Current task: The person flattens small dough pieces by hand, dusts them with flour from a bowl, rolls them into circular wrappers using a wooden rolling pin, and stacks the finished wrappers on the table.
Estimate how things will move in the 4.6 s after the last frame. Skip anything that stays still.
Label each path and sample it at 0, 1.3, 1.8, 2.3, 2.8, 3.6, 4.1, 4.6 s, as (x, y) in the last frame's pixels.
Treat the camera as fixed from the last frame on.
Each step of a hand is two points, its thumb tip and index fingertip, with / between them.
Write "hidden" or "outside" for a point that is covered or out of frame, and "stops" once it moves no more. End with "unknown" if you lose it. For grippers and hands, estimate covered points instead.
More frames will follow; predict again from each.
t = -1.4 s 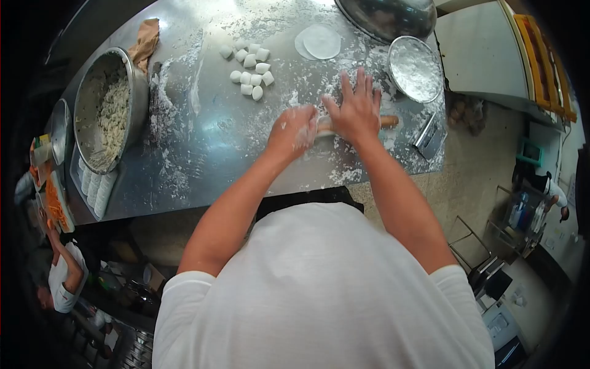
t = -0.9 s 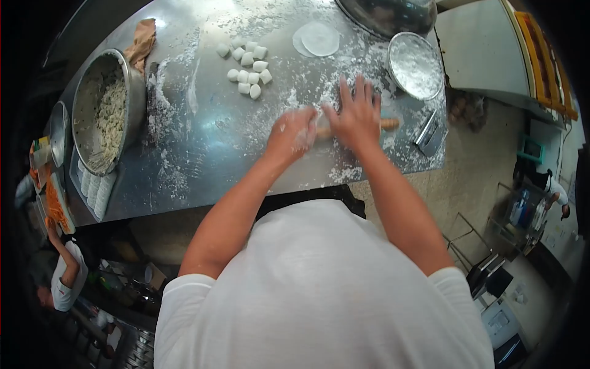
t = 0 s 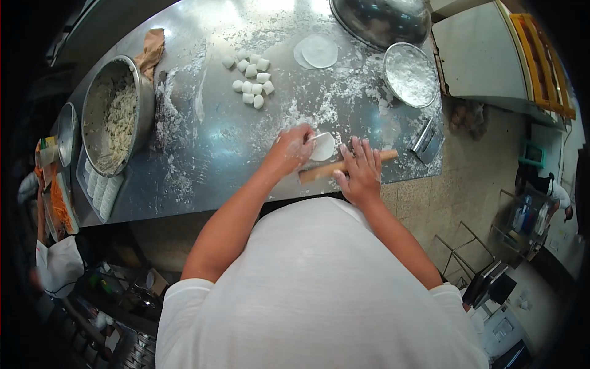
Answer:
wooden rolling pin: (348, 165) (344, 160) (344, 169) (341, 161) (341, 154) (351, 158) (353, 159) (356, 155)
round dough wrapper: (320, 146) (318, 148) (312, 147) (314, 143) (313, 141) (321, 52) stops
white dough piece: (254, 58) (254, 58) (254, 58) (254, 58) (254, 58) (294, 78) (317, 92) hidden
white dough piece: (263, 65) (263, 65) (263, 65) (263, 65) (263, 65) (301, 83) (324, 96) hidden
left hand: (313, 142)/(311, 137) (306, 144)/(303, 141) (302, 138)/(300, 133) (304, 135)/(303, 129) (302, 145)/(298, 140) (263, 73)/(265, 65) (313, 77)/(312, 71) (301, 90)/(301, 79)
right hand: (335, 168)/(344, 143) (329, 157)/(339, 130) (333, 174)/(341, 148) (331, 165)/(339, 140) (328, 153)/(336, 128) (340, 163)/(349, 144) (343, 165)/(352, 147) (349, 160)/(354, 145)

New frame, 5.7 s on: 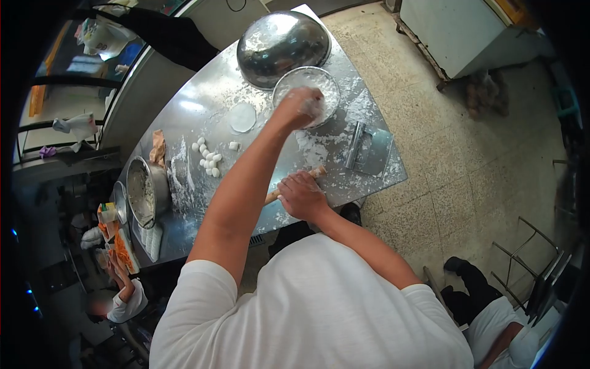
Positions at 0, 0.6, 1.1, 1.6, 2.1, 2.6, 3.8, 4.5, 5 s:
wooden rolling pin: (289, 188) (287, 188) (286, 190) (285, 189) (285, 189) (290, 187) (276, 170) stops
white dough piece: (313, 102) (310, 104) (246, 180) (247, 182) (248, 184) hidden (247, 179) stops
left hand: (317, 107)/(320, 103) (312, 107)/(315, 92) (255, 176)/(255, 168) (268, 161)/(266, 138) (249, 180)/(253, 169) (300, 92)/(301, 89) (252, 173)/(253, 170) (252, 165)/(252, 162) (253, 165)/(252, 160)
right hand: (282, 198)/(281, 185) (282, 196)/(279, 185) (286, 197)/(286, 185) (286, 198)/(284, 182) (283, 197)/(284, 182) (284, 197)/(285, 182) (259, 160)/(263, 134) (256, 152)/(262, 126) (255, 151)/(261, 126)

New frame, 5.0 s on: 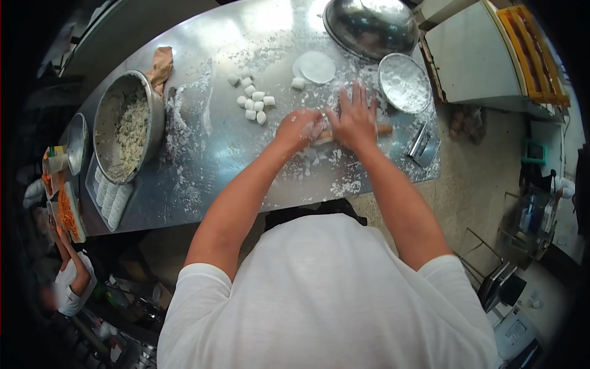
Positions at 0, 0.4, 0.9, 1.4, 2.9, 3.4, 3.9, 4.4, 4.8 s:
wooden rolling pin: (347, 134) (347, 136) (348, 140) (349, 155) (347, 170) (346, 166) (346, 165) (349, 162) (351, 161)
white dough piece: (320, 134) (318, 136) (320, 142) (319, 146) (315, 150) (305, 145) (317, 66) stops
white dough piece: (298, 83) (298, 83) (298, 83) (298, 83) (298, 83) (298, 83) (333, 75) (370, 69) (390, 81)
left hand: (320, 125)/(317, 118) (316, 140)/(314, 133) (315, 137)/(312, 134) (311, 144)/(309, 142) (304, 141)/(306, 139) (305, 142)/(305, 142) (309, 62)/(302, 57) (374, 71)/(371, 61) (395, 81)/(392, 76)
right hand: (329, 110)/(344, 86) (324, 115)/(340, 92) (329, 119)/(344, 96) (333, 141)/(346, 116) (336, 179)/(345, 152) (337, 171)/(343, 150) (339, 169)/(346, 152) (343, 171)/(348, 153) (344, 173)/(348, 155)

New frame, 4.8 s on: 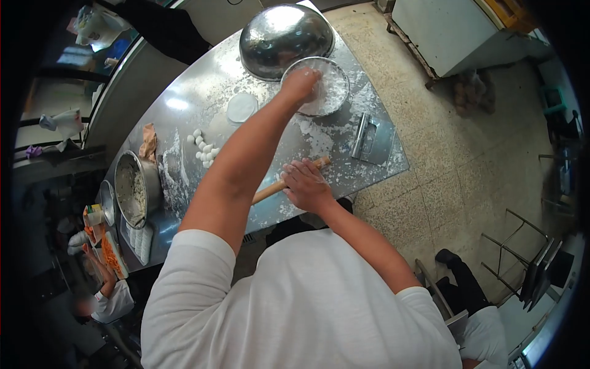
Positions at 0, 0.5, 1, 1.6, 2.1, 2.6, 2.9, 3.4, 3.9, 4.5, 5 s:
wooden rolling pin: (290, 181) (289, 181) (286, 181) (287, 181) (290, 185) (282, 177) (274, 162) (279, 168) (285, 176) (279, 168) (283, 180)
white dough piece: (315, 88) (324, 94) (256, 174) (258, 178) (259, 182) (258, 179) (249, 172) (256, 176) (257, 176) (257, 175) (257, 180)
left hand: (319, 85)/(317, 82) (324, 94)/(327, 89) (261, 168)/(261, 161) (276, 148)/(273, 124) (258, 179)/(255, 173) (255, 177)/(254, 172) (245, 168)/(246, 166) (252, 173)/(252, 170) (251, 176)/(253, 172) (251, 180)/(251, 175) (249, 185)/(251, 182)
right hand: (288, 194)/(284, 177) (288, 190)/(284, 173) (288, 187)/(283, 173) (288, 189)/(285, 173) (287, 195)/(287, 176) (272, 173)/(272, 150) (254, 149)/(260, 122) (259, 158)/(265, 131) (268, 172)/(274, 145) (259, 159)/(266, 132) (270, 178)/(273, 152)

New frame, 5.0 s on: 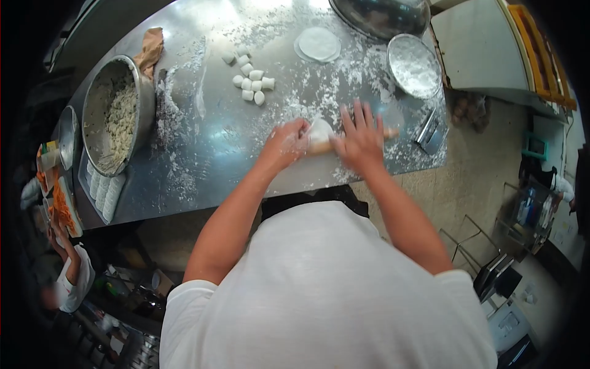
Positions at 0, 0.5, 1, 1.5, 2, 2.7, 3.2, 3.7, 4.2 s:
wooden rolling pin: (349, 142) (350, 153) (351, 162) (347, 150) (344, 143) (348, 166) (346, 159) (339, 136) (352, 148)
white dough piece: (319, 133) (317, 139) (314, 138) (317, 136) (317, 133) (310, 145) (309, 143) (306, 128) (323, 76)
left hand: (308, 137)/(305, 133) (310, 128)/(306, 127) (301, 132)/(297, 132) (307, 124)/(302, 120) (311, 122)/(309, 112) (298, 141)/(298, 138) (304, 141)/(301, 138) (300, 129)/(295, 125) (322, 64)/(319, 54)
right hand: (333, 135)/(346, 107) (335, 150)/(347, 121) (340, 165)/(351, 140) (334, 155)/(344, 130) (329, 136)/(340, 109) (337, 170)/(345, 145) (336, 168)/(341, 143) (317, 122)/(327, 95) (343, 151)/(350, 131)

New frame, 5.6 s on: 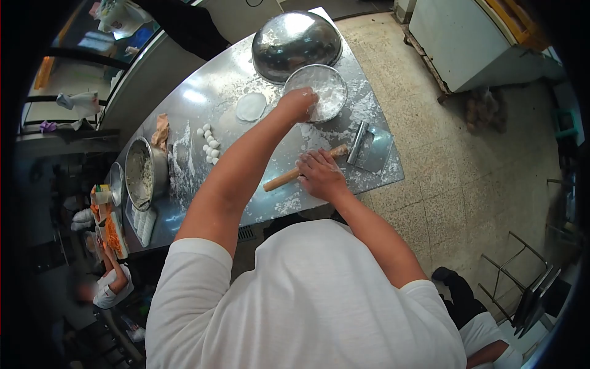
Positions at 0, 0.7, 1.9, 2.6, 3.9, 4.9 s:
wooden rolling pin: (306, 169) (310, 165) (294, 173) (295, 173) (296, 179) (279, 159)
white dough piece: hidden (329, 96) hidden (236, 183) (276, 138) (259, 169)
left hand: (309, 111)/(317, 103) (333, 96)/(333, 91) (274, 148)/(276, 127) (235, 150)/(236, 149) (276, 137)/(275, 135) (256, 163)/(257, 159)
right hand: (303, 179)/(300, 163) (303, 175)/(300, 160) (292, 181)/(292, 165) (292, 181)/(292, 166) (292, 189)/(294, 173) (259, 145)/(266, 121)

